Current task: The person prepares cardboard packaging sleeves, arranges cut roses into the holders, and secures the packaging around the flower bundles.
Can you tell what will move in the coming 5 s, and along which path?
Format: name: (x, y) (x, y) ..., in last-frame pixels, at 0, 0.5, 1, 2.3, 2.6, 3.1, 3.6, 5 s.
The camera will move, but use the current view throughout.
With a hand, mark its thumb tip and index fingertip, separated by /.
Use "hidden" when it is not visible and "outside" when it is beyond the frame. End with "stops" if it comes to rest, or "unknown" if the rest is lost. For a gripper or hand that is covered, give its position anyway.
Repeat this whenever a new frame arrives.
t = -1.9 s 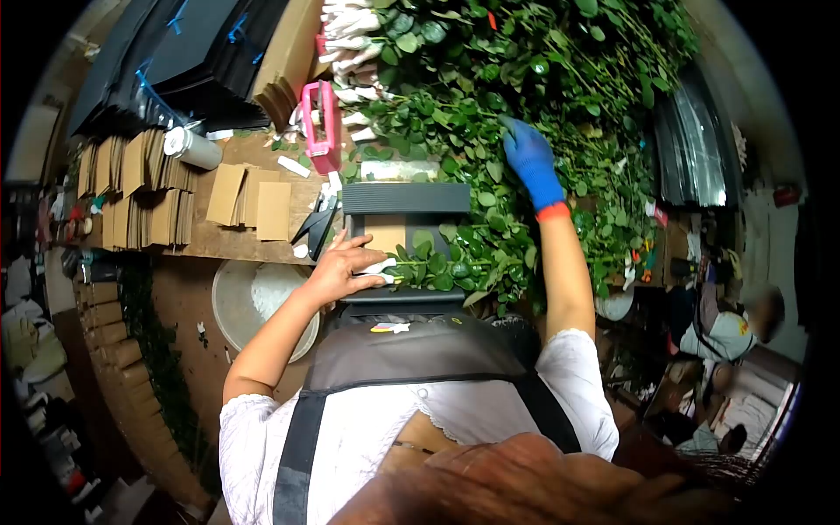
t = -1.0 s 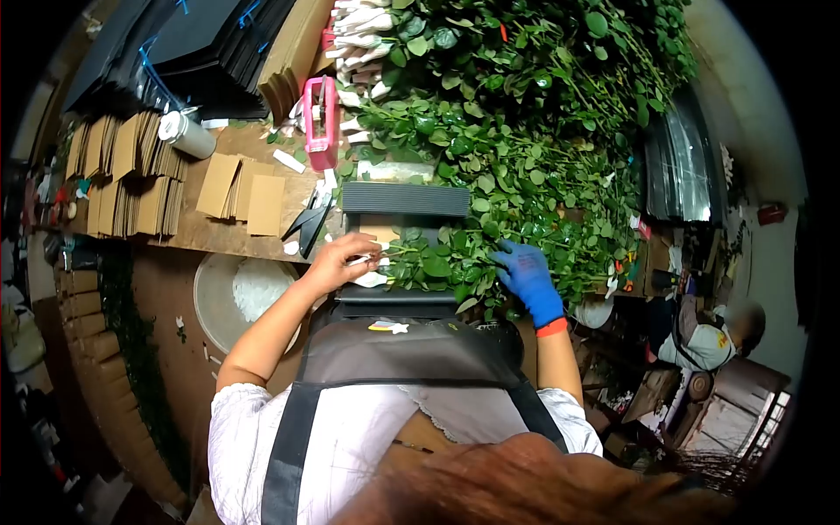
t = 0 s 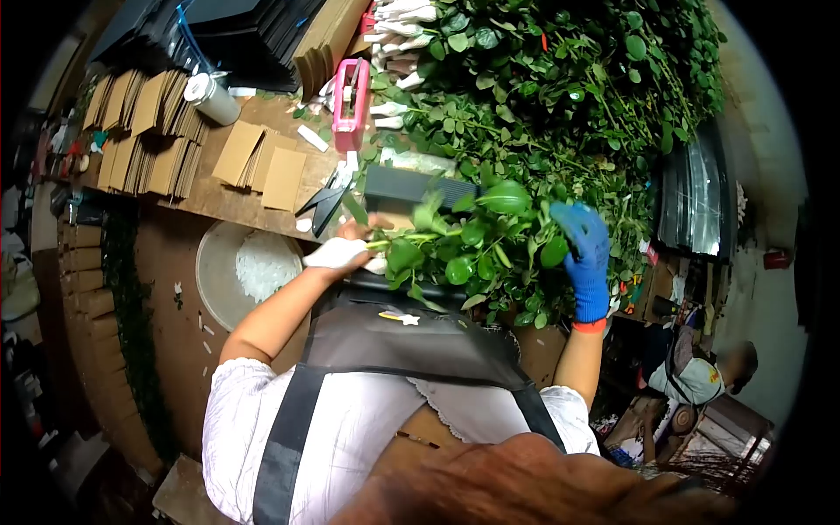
leafy cut rose: hidden (457, 136) (480, 128) (478, 237) (476, 233) (476, 230) (480, 227) (463, 225)
white foam bud nets: hidden hidden hidden hidden (368, 220) (314, 219) (335, 228) (312, 285)
left hand: (385, 241)/(388, 227) (386, 242)/(390, 213) (385, 241)/(394, 215) (389, 240)/(389, 215) (387, 217)/(375, 213) (347, 215)/(339, 222) (357, 210)/(360, 223) (337, 254)/(322, 258)
right hand: (567, 237)/(554, 209) (533, 270)/(526, 251) (516, 142)/(519, 130) (420, 233)/(428, 220) (418, 219)/(430, 215) (416, 226)/(430, 215) (415, 224)/(432, 214) (413, 259)/(419, 235)

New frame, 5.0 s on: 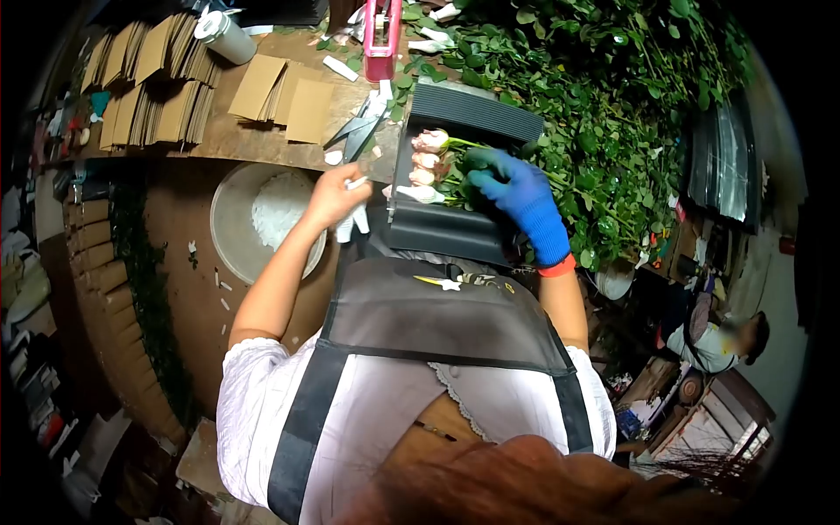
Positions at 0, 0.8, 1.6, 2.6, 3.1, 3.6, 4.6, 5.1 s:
black corrugated wrapping sheet: (446, 232) (446, 232) (446, 232) (446, 232) (446, 232) (467, 241) (446, 198) (474, 167)
leafy cut rose: (512, 155) (508, 159) (513, 157) (517, 162) (518, 171) (514, 167) hidden hidden
white foam bud nets: (353, 214) (253, 236) hidden hidden hidden hidden hidden hidden
left hand: (376, 183)/(359, 188) (348, 197)/(331, 175) (429, 188)/(415, 152) (434, 160)/(421, 143) (432, 161)/(420, 144) (431, 161)/(419, 144) (448, 183)/(458, 149) (449, 174)/(463, 144)
right hand: (465, 185)/(469, 161) (434, 193)/(438, 192) (444, 175)/(448, 168) (457, 162)/(456, 139) (453, 165)/(451, 143) (537, 255)/(522, 244) (423, 179)/(432, 167) (325, 132)/(312, 104)

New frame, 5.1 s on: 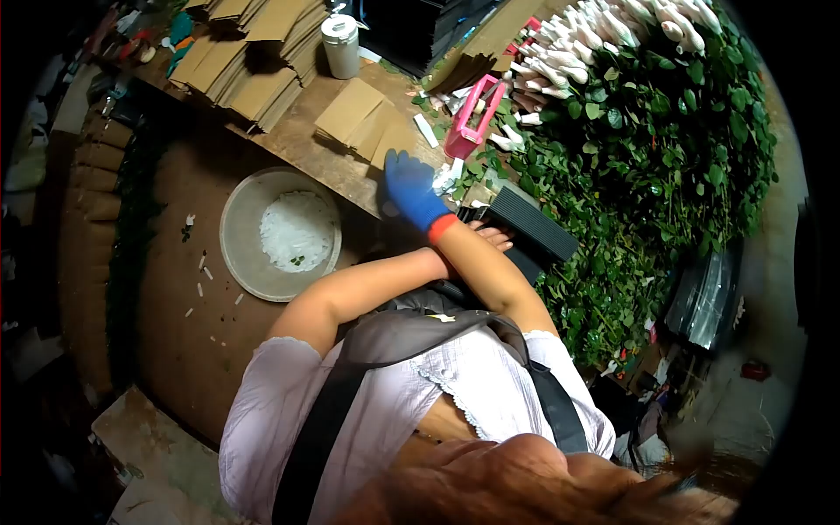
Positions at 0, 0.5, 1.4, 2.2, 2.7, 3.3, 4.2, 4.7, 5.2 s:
brown cardboard insert: (392, 144) (491, 268) (491, 262) (493, 258) (503, 251) stops
black corrugated wrapping sheet: (509, 264) (503, 293) (524, 267) (523, 281) (538, 274) stops
leafy cut rose: hidden hidden (589, 207) (569, 199) (539, 309) (540, 318) (533, 320) (533, 320) hidden
leafy cut rose: hidden hidden hidden hidden hidden (569, 267) (549, 307) (552, 304) hidden
leafy cut rose: hidden hidden hidden hidden hidden hidden hidden (653, 128) (574, 290)
left hand: (489, 264)/(509, 243) (484, 273)/(510, 243) (482, 270)/(487, 262) (479, 270)/(487, 260) (477, 291)/(507, 227) (474, 289)/(482, 276) (471, 289)/(494, 269) (490, 278)/(500, 268) (485, 275)/(498, 242)
right hand: (396, 185)/(396, 154) (521, 269)/(517, 259) (511, 276)/(511, 278) (598, 234)/(601, 218) (569, 338)/(570, 319) (576, 277)/(581, 263) (566, 328)/(567, 315) (657, 152)/(669, 139) (613, 316)/(610, 297)

